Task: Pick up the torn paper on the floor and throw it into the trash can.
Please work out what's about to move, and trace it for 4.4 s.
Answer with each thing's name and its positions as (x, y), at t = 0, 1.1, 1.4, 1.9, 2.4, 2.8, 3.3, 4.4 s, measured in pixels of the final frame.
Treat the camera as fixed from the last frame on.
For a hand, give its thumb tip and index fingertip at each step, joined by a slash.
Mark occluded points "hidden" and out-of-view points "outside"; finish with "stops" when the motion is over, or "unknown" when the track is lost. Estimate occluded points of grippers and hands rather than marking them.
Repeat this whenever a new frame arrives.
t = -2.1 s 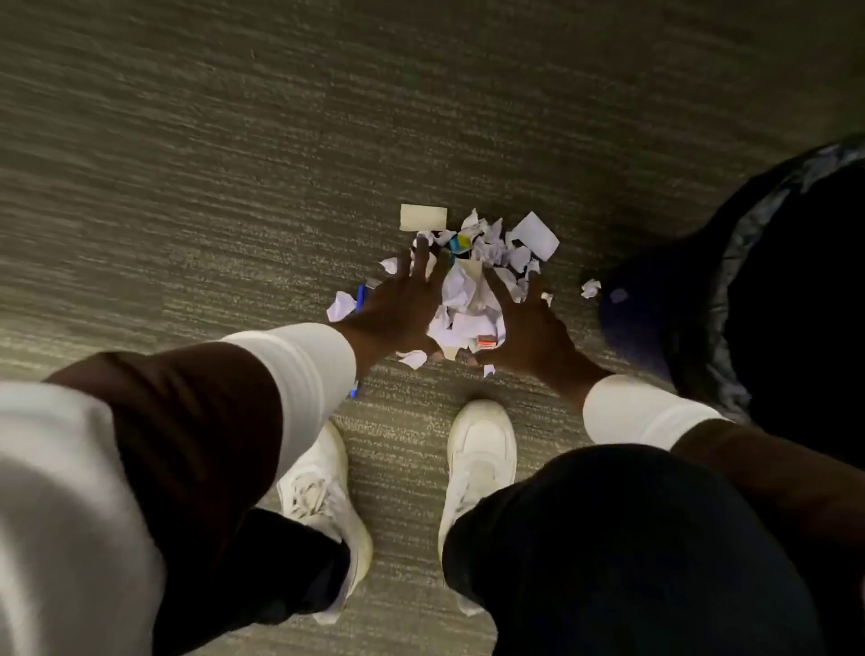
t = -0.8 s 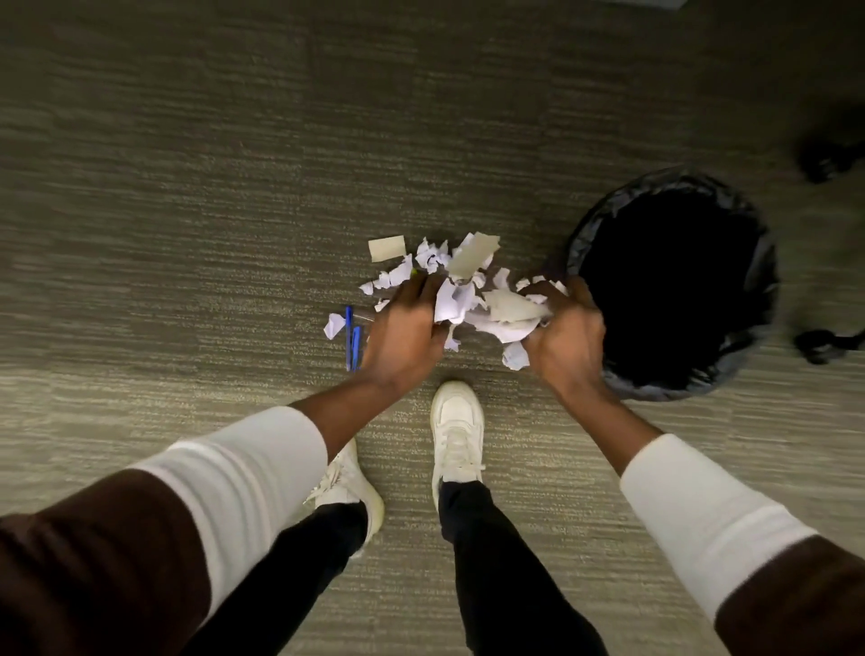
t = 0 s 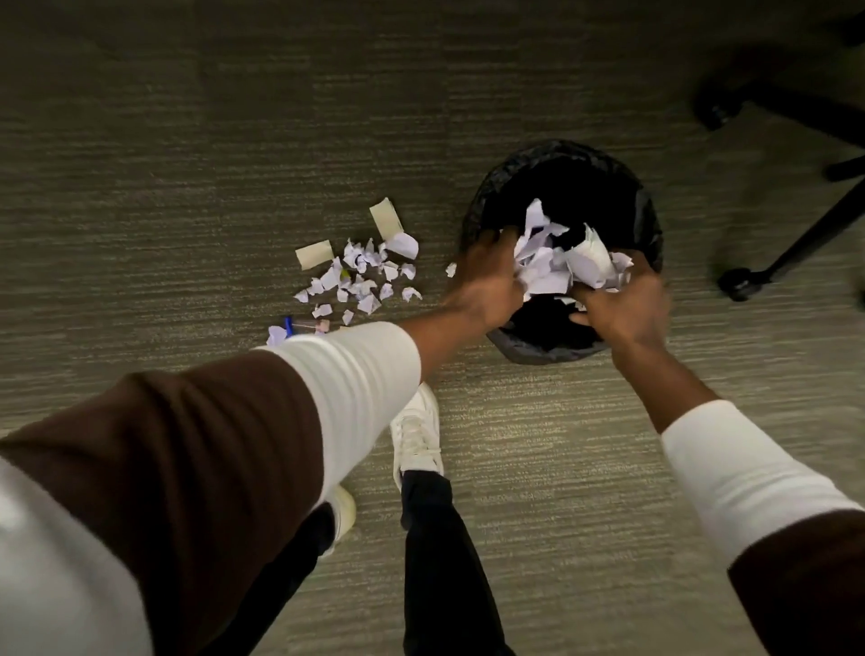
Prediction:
bunch of large torn paper pieces: (565, 260) (505, 271) hidden hidden hidden hidden hidden hidden
handful of crumpled paper scraps: (354, 271) (354, 271) (354, 271) (346, 267) (340, 302) (342, 306) (385, 289) (518, 270)
left hand: (518, 284)/(512, 229) (351, 347)/(334, 326) (347, 317)/(309, 267) (341, 305)/(338, 260) (318, 296)/(330, 289) (305, 300)/(319, 285) (325, 307)/(334, 289) (518, 309)/(509, 292)
right hand: (568, 288)/(599, 263) (399, 366)/(427, 324) (380, 323)/(401, 266) (348, 298)/(354, 235) (363, 314)/(354, 282) (371, 314)/(362, 290) (392, 296)/(389, 273) (545, 301)/(552, 279)

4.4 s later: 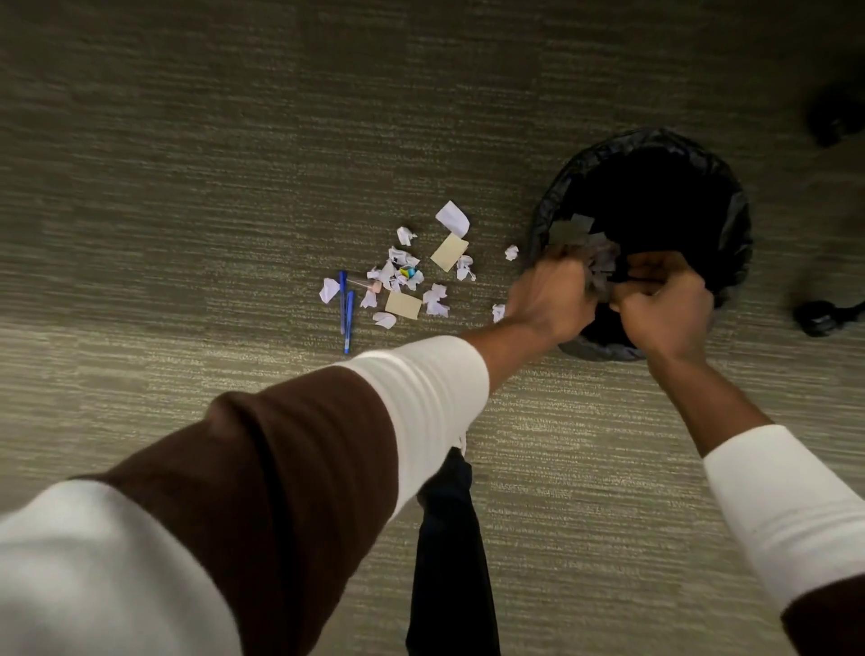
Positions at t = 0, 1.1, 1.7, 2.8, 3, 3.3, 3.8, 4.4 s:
handful of white and tan paper scraps: (435, 262) (429, 259) (429, 292) (454, 289) (480, 282) (589, 271) (625, 279) (572, 263)
left hand: (586, 294)/(579, 276) (404, 309)/(410, 231) (394, 311)/(407, 279) (399, 305)/(413, 290) (436, 291)/(445, 275) (546, 264)/(545, 247) (621, 289)/(637, 251) (454, 330)/(457, 333)
right hand: (617, 291)/(627, 270) (426, 255)/(435, 213) (425, 316)/(427, 270) (451, 290)/(454, 281) (483, 291)/(487, 283) (594, 276)/(596, 280) (660, 300)/(659, 274) (495, 333)/(504, 324)

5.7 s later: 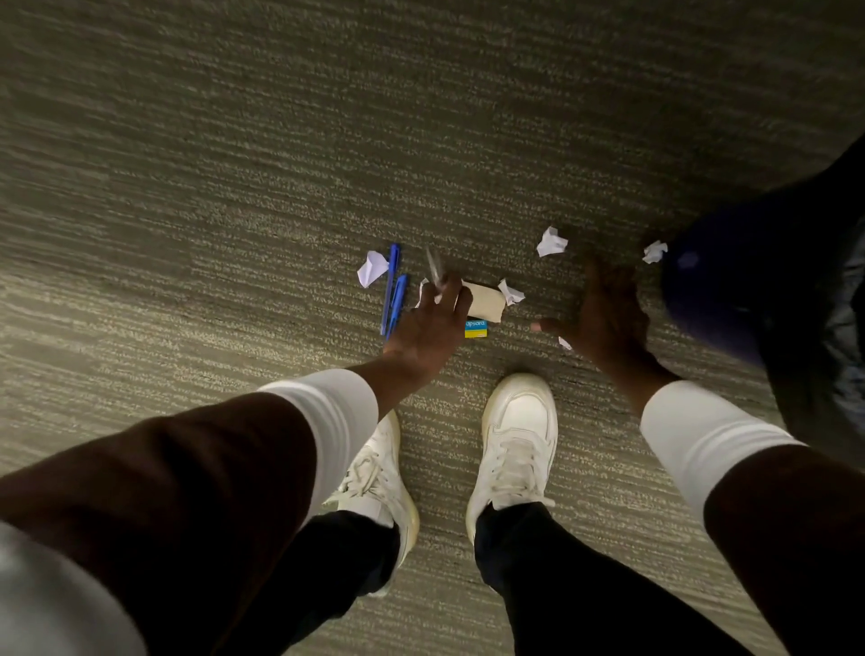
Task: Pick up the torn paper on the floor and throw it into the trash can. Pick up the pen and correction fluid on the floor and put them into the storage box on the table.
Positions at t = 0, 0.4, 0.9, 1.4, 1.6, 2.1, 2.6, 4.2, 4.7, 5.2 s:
paper scraps with blue-yellow wrapper: (474, 327) (474, 327) (474, 327) (467, 307) (463, 302) (533, 332) (814, 427) outside hidden hidden
left hand: (432, 326)/(455, 284) (431, 327)/(455, 293) (455, 333)/(431, 278) (447, 315)/(436, 279) (443, 304)/(436, 285) (442, 330)/(435, 318) (714, 388)/(696, 381) (446, 316)/(436, 326) (388, 277)/(370, 243) (374, 270)/(382, 259)
right hand: (531, 325)/(586, 255) (558, 346)/(573, 335) (539, 287)/(549, 225) (470, 342)/(476, 285) (478, 321)/(471, 291) (532, 340)/(543, 340) (837, 418)/outside (629, 329)/(643, 289) unknown

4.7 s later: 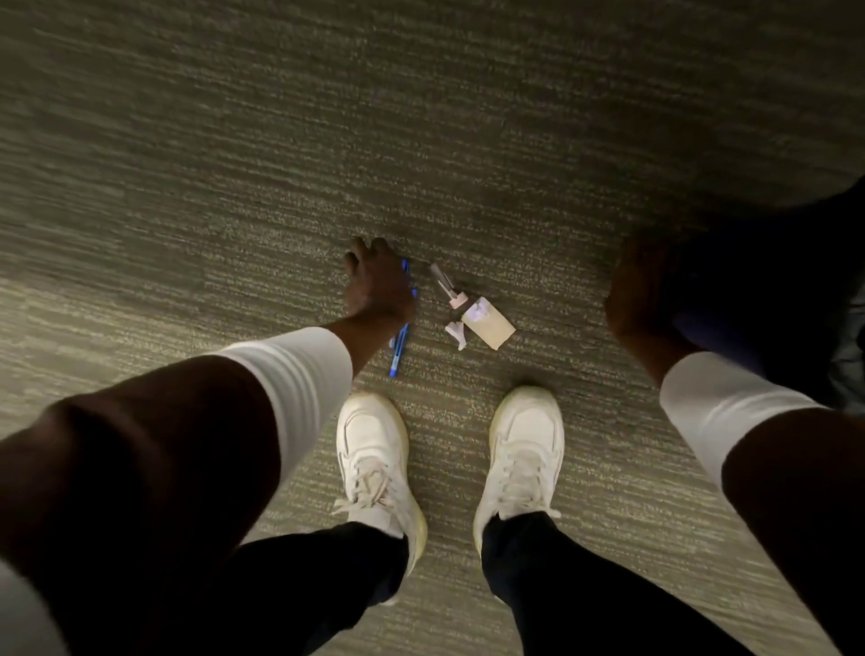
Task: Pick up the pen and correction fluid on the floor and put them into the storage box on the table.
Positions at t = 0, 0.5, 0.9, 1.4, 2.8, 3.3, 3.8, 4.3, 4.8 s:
tan card with paper scraps: (487, 323) (487, 323) (471, 320) (471, 317) outside outside outside hidden hidden
crumpled white paper scrap: hidden hidden hidden hidden (720, 447) outside hidden hidden hidden
left hand: (398, 292)/(380, 258) (385, 285)/(392, 274) (377, 281)/(382, 281) (357, 292)/(373, 294) (653, 453)/(707, 467) outside outside (477, 391)/(468, 402) (393, 344)/(374, 326)

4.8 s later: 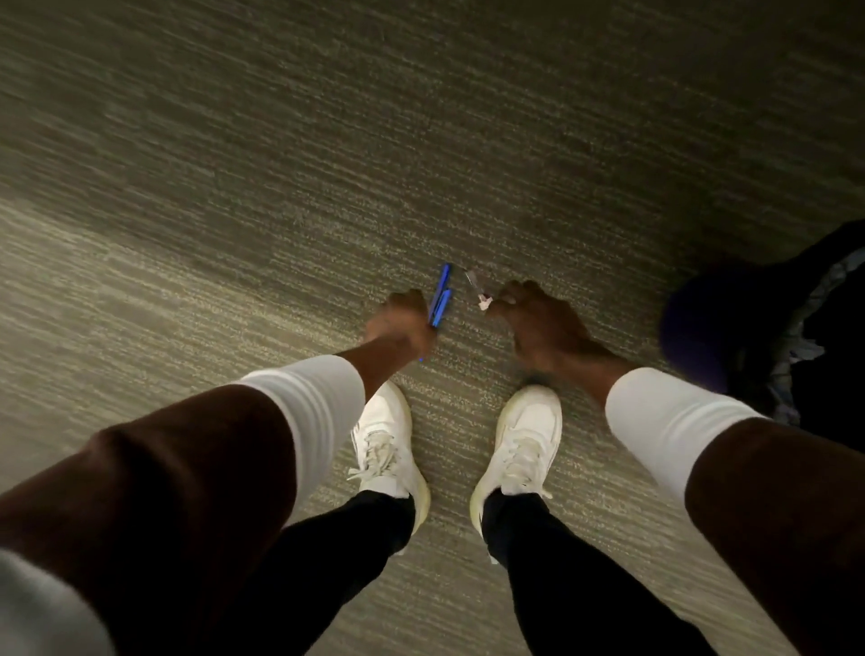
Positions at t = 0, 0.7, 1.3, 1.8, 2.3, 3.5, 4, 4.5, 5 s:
two blue pens: (441, 298) (441, 300) (469, 332) (497, 253) hidden hidden hidden hidden hidden
pink-capped correction fluid bottle: (480, 291) (489, 298) (548, 318) outside hidden hidden hidden hidden hidden
left hand: (436, 331)/(420, 315) (448, 321)/(433, 303) (481, 344)/(465, 335) (515, 311)/(490, 327) unknown
right hand: (521, 334)/(486, 310) (501, 298)/(478, 282) (540, 333)/(559, 319) outside unknown

